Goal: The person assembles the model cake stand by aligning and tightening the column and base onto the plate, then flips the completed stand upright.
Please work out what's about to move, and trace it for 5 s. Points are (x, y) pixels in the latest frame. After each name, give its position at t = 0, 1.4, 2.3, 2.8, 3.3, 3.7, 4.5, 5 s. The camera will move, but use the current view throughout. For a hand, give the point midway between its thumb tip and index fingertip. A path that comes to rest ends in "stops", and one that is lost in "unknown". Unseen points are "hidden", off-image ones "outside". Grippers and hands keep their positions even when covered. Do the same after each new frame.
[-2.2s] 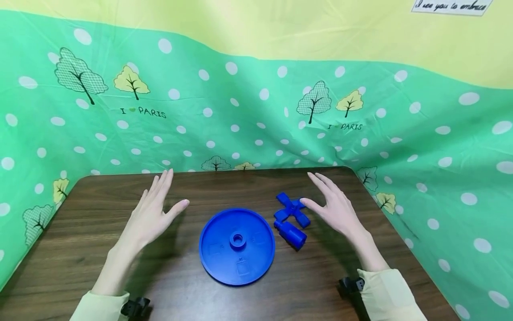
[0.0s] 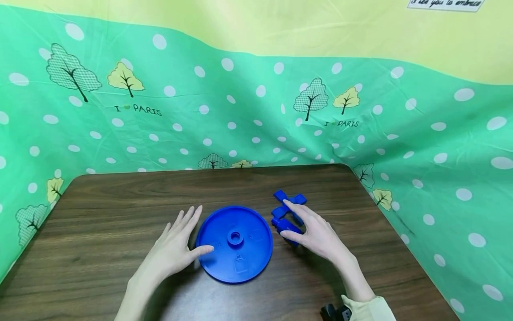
blue cylindrical column: (287, 230) (287, 229) (286, 229) (287, 226) (287, 217) (284, 211) (264, 209) (257, 209)
left hand: (214, 227) (213, 244) stops
right hand: (290, 217) (289, 230) (291, 229) (294, 226) (294, 218) (289, 211) (271, 209) (262, 207)

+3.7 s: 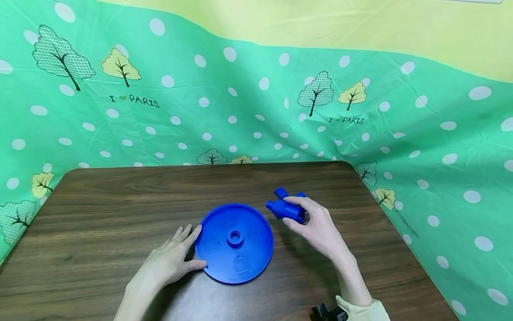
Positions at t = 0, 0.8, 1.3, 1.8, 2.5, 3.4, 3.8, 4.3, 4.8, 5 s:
blue cylindrical column: (287, 210) (267, 208) (259, 208) (254, 216) (248, 221) (244, 223) (241, 224) (237, 228) stops
right hand: (292, 210) (274, 208) (265, 206) (258, 212) (253, 216) (249, 216) (244, 220) (238, 224) (241, 217) (240, 218)

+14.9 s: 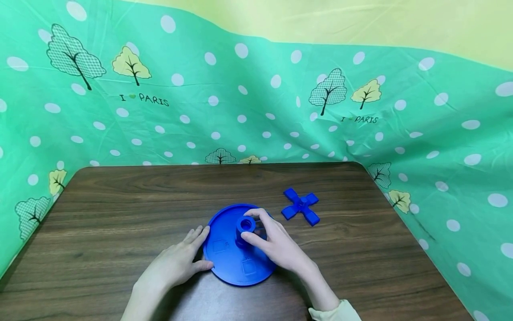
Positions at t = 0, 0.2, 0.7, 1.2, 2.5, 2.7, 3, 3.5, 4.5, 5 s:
right hand: (250, 224) (250, 221) (250, 224) (249, 225) (262, 213) (271, 209) (287, 204) (307, 196) (319, 203) (316, 212)

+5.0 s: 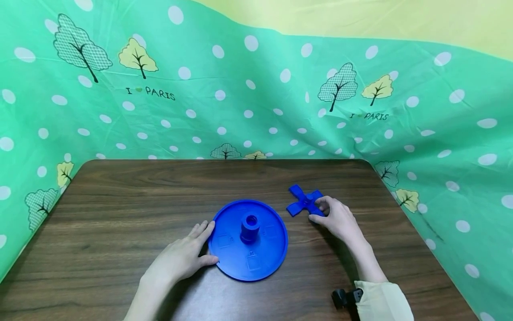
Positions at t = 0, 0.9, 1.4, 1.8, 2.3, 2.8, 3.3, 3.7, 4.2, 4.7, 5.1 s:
blue cross-shaped base: (306, 202) (308, 198) (309, 191) (309, 188) (310, 187) (303, 188) (286, 195) (266, 200) (258, 204) stops
right hand: (322, 210) (328, 205) (328, 191) (328, 180) (326, 172) (315, 170) (289, 181) (264, 199) (252, 210) (243, 225) (238, 236)

